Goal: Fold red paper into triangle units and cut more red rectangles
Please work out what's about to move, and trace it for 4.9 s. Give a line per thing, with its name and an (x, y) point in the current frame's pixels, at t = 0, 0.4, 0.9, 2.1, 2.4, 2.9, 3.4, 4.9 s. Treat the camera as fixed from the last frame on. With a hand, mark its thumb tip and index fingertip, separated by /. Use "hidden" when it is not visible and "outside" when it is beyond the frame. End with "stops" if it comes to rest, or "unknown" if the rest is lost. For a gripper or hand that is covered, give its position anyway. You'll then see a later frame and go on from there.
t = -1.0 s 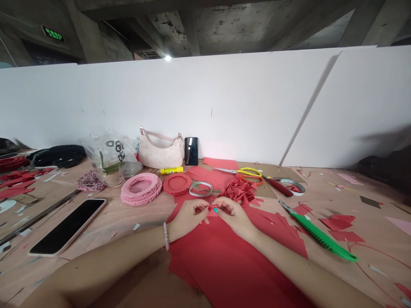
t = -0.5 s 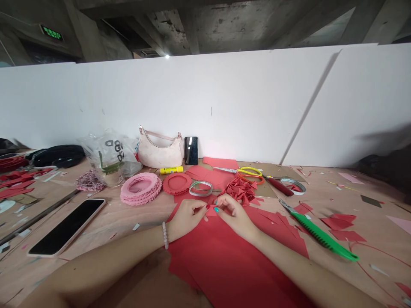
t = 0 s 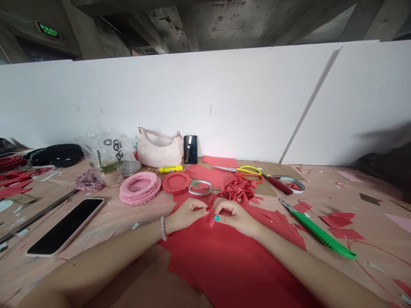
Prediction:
small folded red paper piece: (211, 216) (210, 205) (212, 205) (211, 215) (211, 213) (209, 214) (209, 213) (212, 222)
left hand: (210, 208)/(203, 220) (207, 205)/(203, 216) (207, 205)/(207, 217) (214, 215)/(218, 217) (212, 211)/(212, 218) (210, 208)/(214, 216) (205, 206)/(208, 215) (206, 215)/(205, 222)
right hand: (214, 216)/(218, 219) (213, 207)/(215, 210) (215, 203)/(213, 206) (213, 207)/(211, 204) (208, 222)/(208, 199) (218, 210)/(211, 205) (221, 217)/(213, 214) (212, 210)/(212, 208)

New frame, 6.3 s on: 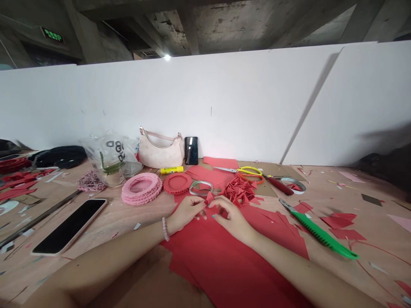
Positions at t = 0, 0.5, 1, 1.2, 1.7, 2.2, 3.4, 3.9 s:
small folded red paper piece: (209, 200) (211, 205) (210, 205) (211, 206) (210, 206) (209, 209) (211, 220) (211, 218)
left hand: (208, 203)/(208, 211) (211, 214)/(211, 221) (207, 215)/(210, 220) (209, 214)/(213, 221) (212, 217)/(216, 223) (211, 218)/(210, 226) (214, 213)/(202, 221) (213, 210)/(206, 223)
right hand: (214, 213)/(210, 209) (216, 206)/(215, 205) (216, 206)/(219, 208) (216, 206)/(220, 209) (213, 207)/(219, 209) (212, 208)/(213, 207) (213, 212)/(213, 223) (214, 208)/(216, 224)

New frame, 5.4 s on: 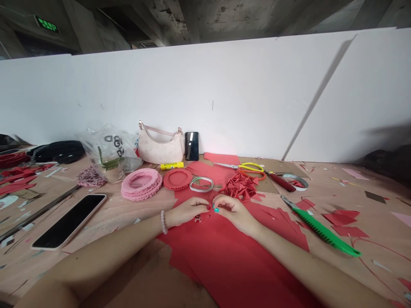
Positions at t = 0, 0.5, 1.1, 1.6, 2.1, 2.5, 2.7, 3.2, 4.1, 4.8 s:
small folded red paper piece: (209, 212) (210, 222) (209, 221) (211, 204) (211, 203) (211, 203) (212, 204) (211, 203) (213, 207) (211, 208)
left hand: (210, 209)/(208, 216) (209, 219)/(207, 224) (216, 218)/(210, 225) (213, 204)/(215, 209) (212, 203)/(213, 207) (212, 204)/(213, 204) (212, 205)/(214, 205) (211, 202)/(211, 202) (213, 204)/(214, 204) (210, 202)/(210, 202)
right hand: (214, 208)/(214, 210) (213, 210)/(214, 211) (214, 208)/(213, 208) (215, 209)/(211, 200) (217, 203)/(214, 199) (216, 202)/(214, 200) (216, 201)/(214, 201) (218, 202)/(214, 200) (221, 208)/(211, 207) (220, 209)/(208, 207)

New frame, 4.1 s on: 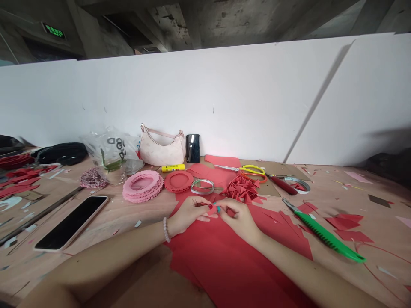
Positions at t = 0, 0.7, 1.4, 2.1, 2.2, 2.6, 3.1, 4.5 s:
small folded red paper piece: (214, 210) (212, 211) (213, 215) (213, 216) (213, 217) (213, 221) (213, 209) (214, 203)
left hand: (214, 206)/(216, 207) (211, 204)/(211, 204) (216, 211)/(220, 212) (215, 211)/(220, 214) (215, 211)/(219, 216) (217, 218)/(220, 220) (216, 214)/(219, 212) (213, 212)/(218, 221)
right hand: (222, 210)/(213, 209) (221, 212)/(209, 209) (216, 208)/(224, 221) (215, 210)/(221, 223) (215, 214)/(222, 224) (218, 221)/(224, 226) (220, 213)/(225, 220) (223, 211)/(220, 207)

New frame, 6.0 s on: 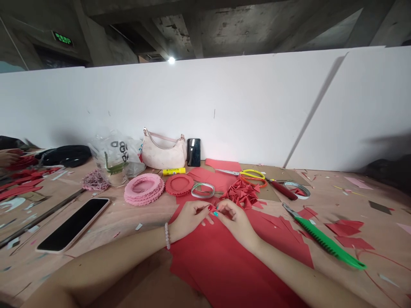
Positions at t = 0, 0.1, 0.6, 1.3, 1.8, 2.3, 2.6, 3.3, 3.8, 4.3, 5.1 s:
red paper rectangle: hidden hidden hidden hidden (213, 179) (211, 186) (213, 201) (209, 202) (209, 205) (210, 208) (214, 218)
left hand: (213, 208)/(216, 215) (213, 210)/(217, 212) (211, 210)/(215, 220) (210, 217)/(210, 231) (209, 222)/(208, 233) (208, 204)/(211, 200) (208, 200)/(207, 207) (203, 199)/(203, 202) (205, 202)/(206, 197) (206, 204)/(205, 202) (210, 213)/(208, 224)
right hand: (216, 210)/(219, 212) (216, 211)/(218, 213) (216, 209)/(215, 214) (234, 192)/(226, 181) (214, 180)/(215, 175) (215, 189)/(212, 178) (215, 206)/(211, 194) (222, 203)/(216, 195) (218, 202)/(215, 199) (215, 203)/(217, 206) (214, 208)/(215, 207)

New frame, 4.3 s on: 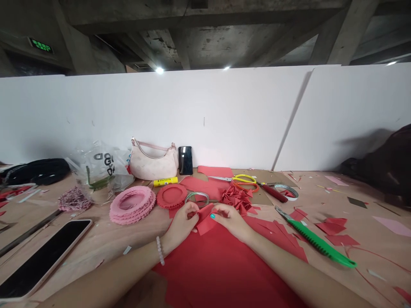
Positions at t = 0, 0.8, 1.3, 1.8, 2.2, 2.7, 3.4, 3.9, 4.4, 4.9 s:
red paper rectangle: (205, 219) (210, 230) (210, 231) (210, 232) (211, 228) (213, 231) (212, 232) (207, 228) (202, 216) (204, 217)
left hand: (201, 215)/(200, 213) (206, 226)/(204, 238) (204, 228)/(200, 237) (204, 228)/(199, 236) (205, 225)/(195, 231) (204, 223)/(198, 233) (203, 222)/(196, 231) (199, 215)/(191, 225) (196, 207)/(191, 220) (199, 212)/(204, 212)
right hand: (211, 214)/(212, 216) (209, 219)/(210, 218) (209, 220)/(210, 220) (210, 221)/(211, 220) (211, 214)/(210, 220) (210, 217)/(209, 225) (208, 221)/(207, 231) (207, 223)/(210, 230) (213, 217)/(212, 219) (212, 223)/(212, 225)

